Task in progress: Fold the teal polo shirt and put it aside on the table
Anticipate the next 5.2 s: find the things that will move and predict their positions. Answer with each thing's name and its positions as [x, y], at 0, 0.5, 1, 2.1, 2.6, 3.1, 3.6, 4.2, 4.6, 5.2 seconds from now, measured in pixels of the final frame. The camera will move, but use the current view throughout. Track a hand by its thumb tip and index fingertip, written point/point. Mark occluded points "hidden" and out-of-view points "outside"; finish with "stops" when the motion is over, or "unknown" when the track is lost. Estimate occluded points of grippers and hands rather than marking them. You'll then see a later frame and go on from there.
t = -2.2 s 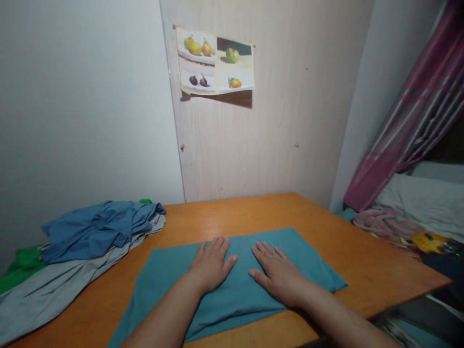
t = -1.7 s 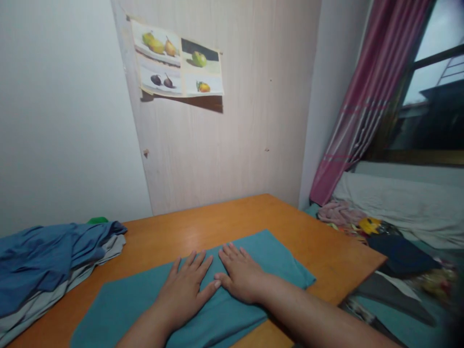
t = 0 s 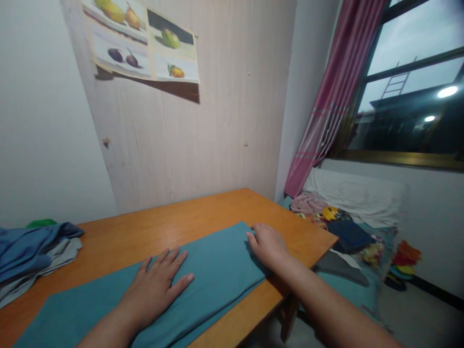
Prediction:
right hand: [248, 234]/[250, 232] [230, 243]/[239, 231] [188, 267]/[193, 247] [176, 276]/[187, 251] stops

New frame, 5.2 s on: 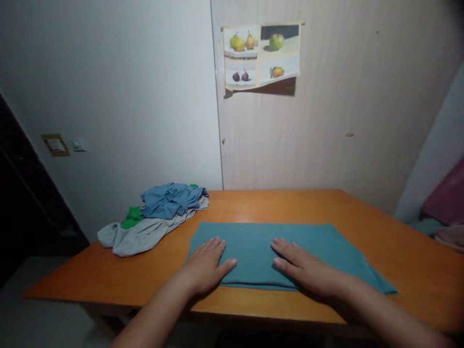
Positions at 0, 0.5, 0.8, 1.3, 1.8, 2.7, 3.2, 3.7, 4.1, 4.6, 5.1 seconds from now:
teal polo shirt: [274, 255] [274, 255] [274, 255] [273, 255] [266, 253] [300, 253] [304, 254] [300, 253] [299, 253] [295, 251] [283, 254]
left hand: [237, 259]/[226, 242] [223, 250]/[213, 235] [215, 244]/[208, 234] [204, 249]/[193, 249] [208, 242]/[202, 244] [269, 238]/[261, 228] [261, 240]/[258, 242] [234, 275]/[252, 250] [236, 278]/[257, 261] [261, 298]/[272, 278] [309, 281]/[313, 270]
right hand: [277, 262]/[273, 243] [306, 242]/[314, 232] [307, 244]/[311, 233] [269, 223]/[263, 222] [262, 228]/[254, 227] [271, 222]/[258, 225] [259, 235]/[259, 222] [263, 251]/[263, 223] [268, 254]/[265, 229] [263, 259]/[259, 243] [351, 236]/[352, 240]

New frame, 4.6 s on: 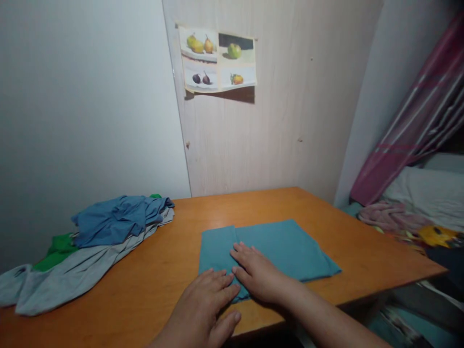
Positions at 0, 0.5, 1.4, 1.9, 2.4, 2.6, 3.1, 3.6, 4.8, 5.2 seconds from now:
teal polo shirt: [263, 253] [254, 257] [254, 258] [241, 262] [241, 260] stops
left hand: [232, 316]/[243, 289] [277, 283]/[279, 270] [310, 337]/[294, 273] outside/[301, 294] [286, 322]/[286, 331] [260, 275]/[262, 293] [263, 288]/[268, 276] [259, 296]/[266, 287] [267, 276]/[270, 277] [262, 287]/[271, 280]
right hand: [234, 269]/[229, 253] [307, 229]/[308, 232] [300, 237]/[299, 235] [262, 254]/[253, 237] [253, 254]/[249, 251] [259, 256]/[248, 249] [259, 235]/[253, 235] [243, 239]/[240, 229] [292, 276]/[285, 274] [296, 285]/[283, 281]

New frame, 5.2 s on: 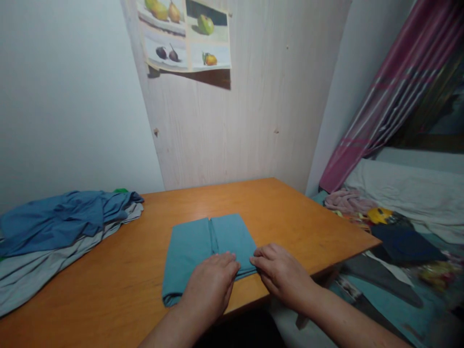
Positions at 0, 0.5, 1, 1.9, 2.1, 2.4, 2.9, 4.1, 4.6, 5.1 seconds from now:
teal polo shirt: [212, 250] [213, 254] [213, 254] [214, 254] [215, 251] [216, 250] [216, 252] hidden [195, 260] [187, 262]
left hand: [231, 277]/[241, 269] [196, 255]/[205, 244] [192, 271]/[195, 257] [174, 299]/[182, 272] [173, 296]/[183, 272] [171, 297]/[177, 268] [163, 310]/[180, 277] [215, 268]/[220, 249] [181, 228]/[190, 228] [174, 223]/[168, 219]
right hand: [263, 271]/[251, 268] [248, 237]/[244, 240] [219, 255]/[221, 237] [205, 262]/[201, 245] [193, 291]/[188, 268] [199, 280]/[190, 277] [207, 292]/[190, 278] unknown

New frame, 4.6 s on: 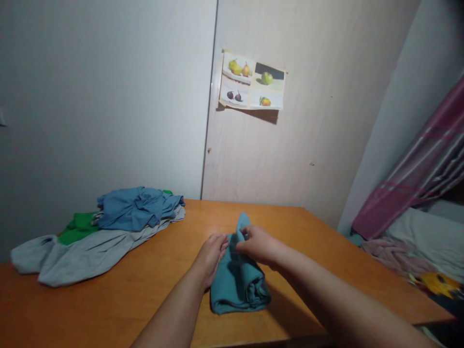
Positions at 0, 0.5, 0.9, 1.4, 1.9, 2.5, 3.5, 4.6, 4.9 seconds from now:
teal polo shirt: [239, 273] [232, 271] [230, 270] [264, 278] [253, 277] [261, 273] [256, 269] [255, 279] [255, 282]
left hand: [228, 237]/[233, 239] [219, 231]/[210, 226] [224, 232]/[222, 228] [232, 288]/[232, 290] [221, 257]/[221, 253] [240, 255]/[243, 239] [238, 251]/[243, 241] [231, 250]/[225, 252] [221, 280]/[221, 266]
right hand: [238, 252]/[238, 246] [229, 254]/[227, 255] [250, 305]/[236, 278] unknown

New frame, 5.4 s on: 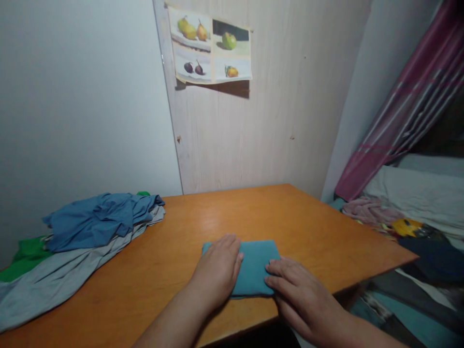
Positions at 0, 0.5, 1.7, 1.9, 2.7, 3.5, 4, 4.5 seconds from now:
left hand: [241, 257]/[242, 243] [244, 269]/[239, 243] [207, 246]/[203, 251] [191, 238]/[196, 248] [211, 258]/[215, 244] [205, 246]/[208, 243] [209, 246]/[209, 258] [212, 243]/[211, 254]
right hand: [287, 300]/[267, 286] [257, 239]/[248, 227] [249, 274]/[254, 246] [250, 273]/[255, 246] [255, 272]/[256, 244] stops

